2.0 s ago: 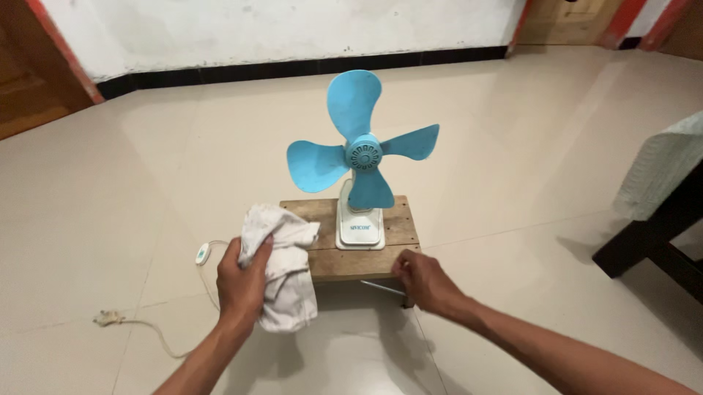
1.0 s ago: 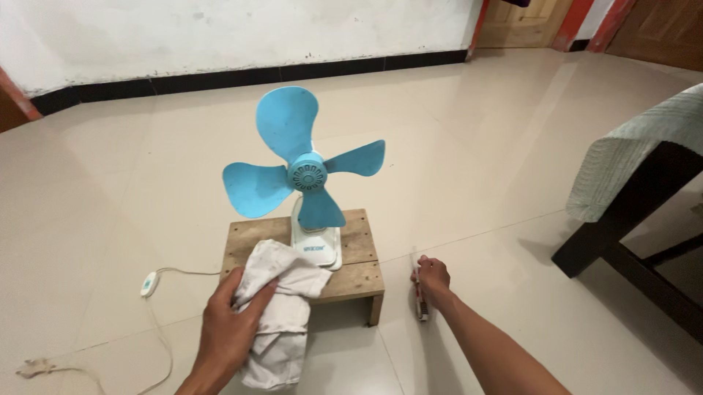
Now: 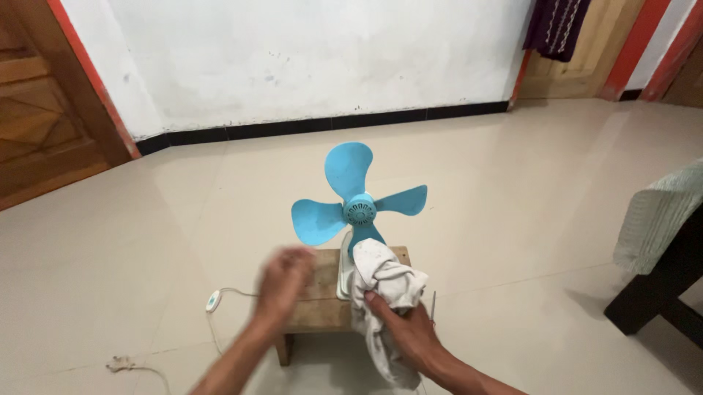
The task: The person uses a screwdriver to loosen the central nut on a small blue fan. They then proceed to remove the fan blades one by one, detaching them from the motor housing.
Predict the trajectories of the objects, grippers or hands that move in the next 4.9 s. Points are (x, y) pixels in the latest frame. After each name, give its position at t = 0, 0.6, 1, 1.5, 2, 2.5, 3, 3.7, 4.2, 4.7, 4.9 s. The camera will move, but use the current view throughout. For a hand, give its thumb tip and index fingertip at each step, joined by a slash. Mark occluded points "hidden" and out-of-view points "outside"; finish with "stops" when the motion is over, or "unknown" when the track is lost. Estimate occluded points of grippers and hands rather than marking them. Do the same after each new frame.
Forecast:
small blue and white fan: (359, 222) (369, 213) (363, 219) (368, 217) (365, 223) (363, 221) (357, 215) (372, 221) (379, 220) (377, 219) (371, 218)
white cloth rag: (387, 296) (285, 227) (303, 276) (325, 283) (272, 317) (258, 325) stops
left hand: (311, 256)/(312, 257) (305, 228)/(307, 215) (302, 212)/(305, 215) (307, 205)/(308, 208) (310, 205)/(311, 205) (271, 184)/(294, 189) (336, 196)/(343, 175) (356, 234)/(347, 213) (382, 226)/(368, 199) (383, 224)/(363, 197) (382, 220)/(352, 200)
right hand: (371, 296)/(371, 295) (330, 251)/(327, 215) (348, 297)/(341, 253) (342, 297)/(338, 264) (288, 353)/(298, 292) (368, 239)/(396, 229) (339, 216)/(378, 204) (388, 208)/(382, 210) (399, 205)/(397, 219) (397, 206)/(392, 218) (406, 196)/(395, 203)

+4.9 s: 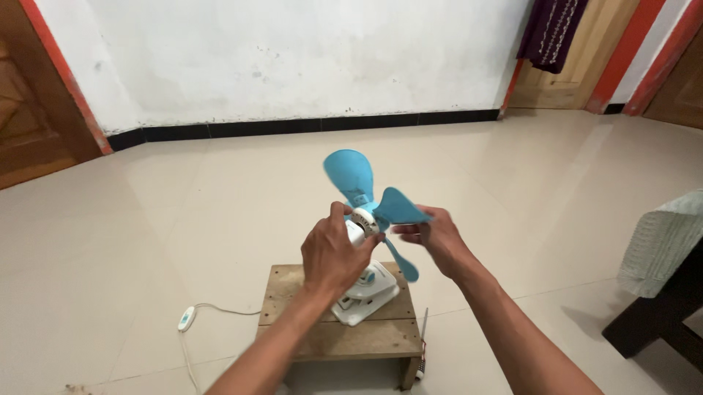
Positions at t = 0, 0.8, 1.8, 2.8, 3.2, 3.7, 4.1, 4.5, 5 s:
small blue and white fan: (369, 233) (351, 232) (362, 237) (356, 239) (366, 239) stops
red-handled screwdriver: (423, 343) (423, 343) (423, 343) (454, 307) (485, 252) (444, 279) (440, 270) (449, 262) (469, 257)
left hand: (382, 236)/(349, 214) (362, 255)/(337, 225) (393, 257)/(350, 234) (293, 194)/(262, 183) (323, 190)/(309, 191) (363, 243)/(328, 211) (349, 223)/(338, 222) (355, 215)/(339, 222) (351, 201)/(344, 208)
right hand: (406, 209)/(394, 216) (371, 223)/(374, 218) (431, 264)/(437, 234) (441, 315)/(450, 324) (448, 257)/(439, 266) (411, 278)/(399, 298) (404, 266)/(392, 291) (411, 259)/(398, 282) (415, 258)/(411, 265)

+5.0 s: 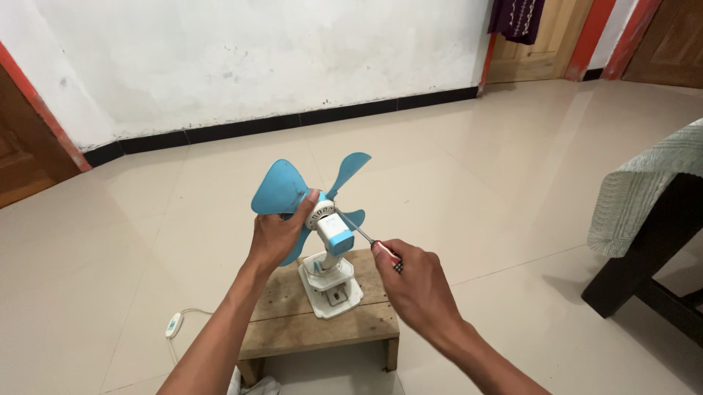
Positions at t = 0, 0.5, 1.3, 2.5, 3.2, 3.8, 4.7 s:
red-handled screwdriver: (370, 240) (370, 237) (372, 207) (389, 176) (357, 179) (356, 203) (359, 241)
left hand: (315, 196)/(312, 203) (316, 198)/(314, 207) (300, 209)/(306, 209) (240, 223)/(235, 219) (320, 215)/(300, 167) (309, 196)/(307, 217) (314, 189)/(309, 213)
right hand: (378, 247)/(378, 254) (378, 257)/(381, 239) (368, 227)/(375, 228) (388, 187)/(398, 199) (341, 207)/(350, 203) (365, 216)/(365, 215) (364, 248)/(362, 245)

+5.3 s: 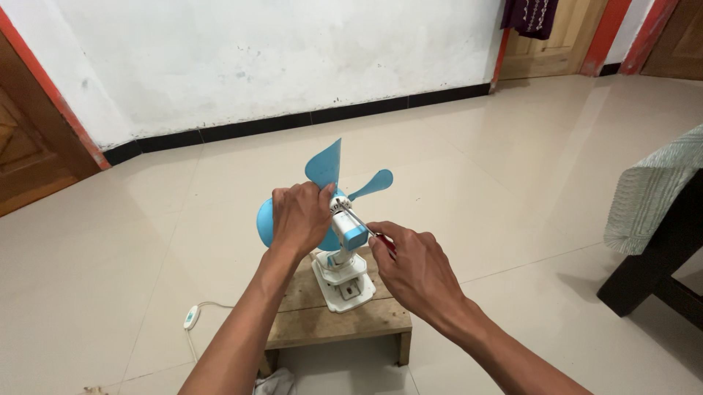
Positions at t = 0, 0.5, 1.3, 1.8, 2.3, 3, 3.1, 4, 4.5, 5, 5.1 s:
red-handled screwdriver: (371, 232) (368, 230) (359, 222) (360, 223) (361, 222) (359, 223) (360, 223) (365, 227) (365, 222) (373, 225) (371, 222)
right hand: (374, 240)/(371, 234) (374, 240)/(371, 230) (379, 248)/(369, 224) (377, 252)/(370, 227) (376, 248)/(371, 225) (376, 251)/(369, 225) (376, 252)/(369, 225) (377, 236)/(368, 230) (389, 243)/(370, 214) (374, 234)/(390, 245) (377, 233)/(393, 235)

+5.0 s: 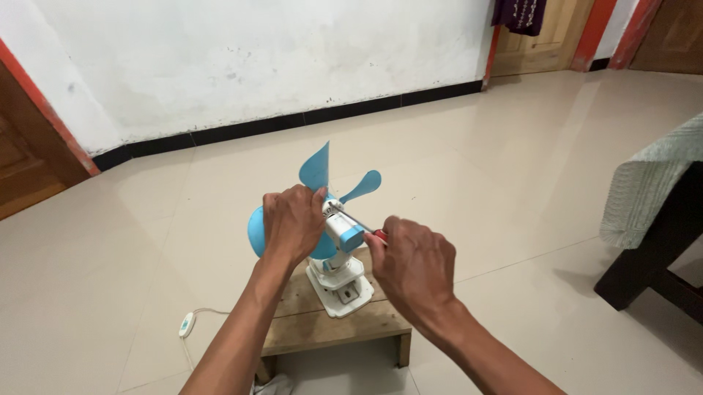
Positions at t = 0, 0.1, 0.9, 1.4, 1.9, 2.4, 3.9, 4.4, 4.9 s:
left hand: (323, 189)/(315, 213) (322, 189)/(314, 215) (321, 189)/(315, 212) (320, 189)/(314, 214) (322, 190)/(315, 216) (323, 193)/(315, 217) (317, 209)/(308, 203) (317, 207)/(325, 194) (315, 210)/(326, 189)

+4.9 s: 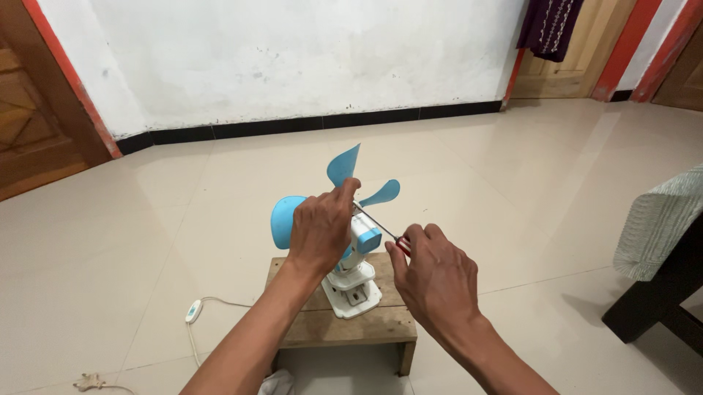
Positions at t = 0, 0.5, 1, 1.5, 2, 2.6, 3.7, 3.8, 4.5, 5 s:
small blue and white fan: (357, 228) (358, 227) (357, 227) (357, 227) (358, 227) (360, 229) (342, 233) stops
red-handled screwdriver: (390, 234) (389, 234) (389, 235) (389, 235) (389, 236) (396, 239) (364, 268) (361, 277) (356, 296) (397, 227)
left hand: (340, 206)/(353, 186) (344, 204)/(351, 187) (344, 203)/(351, 188) (344, 203)/(352, 187) (343, 209)/(356, 186) (340, 211)/(355, 184) (296, 305)/(304, 295) (291, 310)/(298, 299) (268, 293)/(259, 278) (290, 258)/(281, 251)
right hand: (391, 246)/(408, 250) (391, 246)/(409, 253) (389, 245)/(408, 256) (389, 244)/(408, 258) (386, 246)/(407, 251) (397, 248)/(414, 257) (372, 278)/(393, 292) (368, 285)/(385, 297) (357, 301)/(377, 314) (399, 236)/(421, 260)

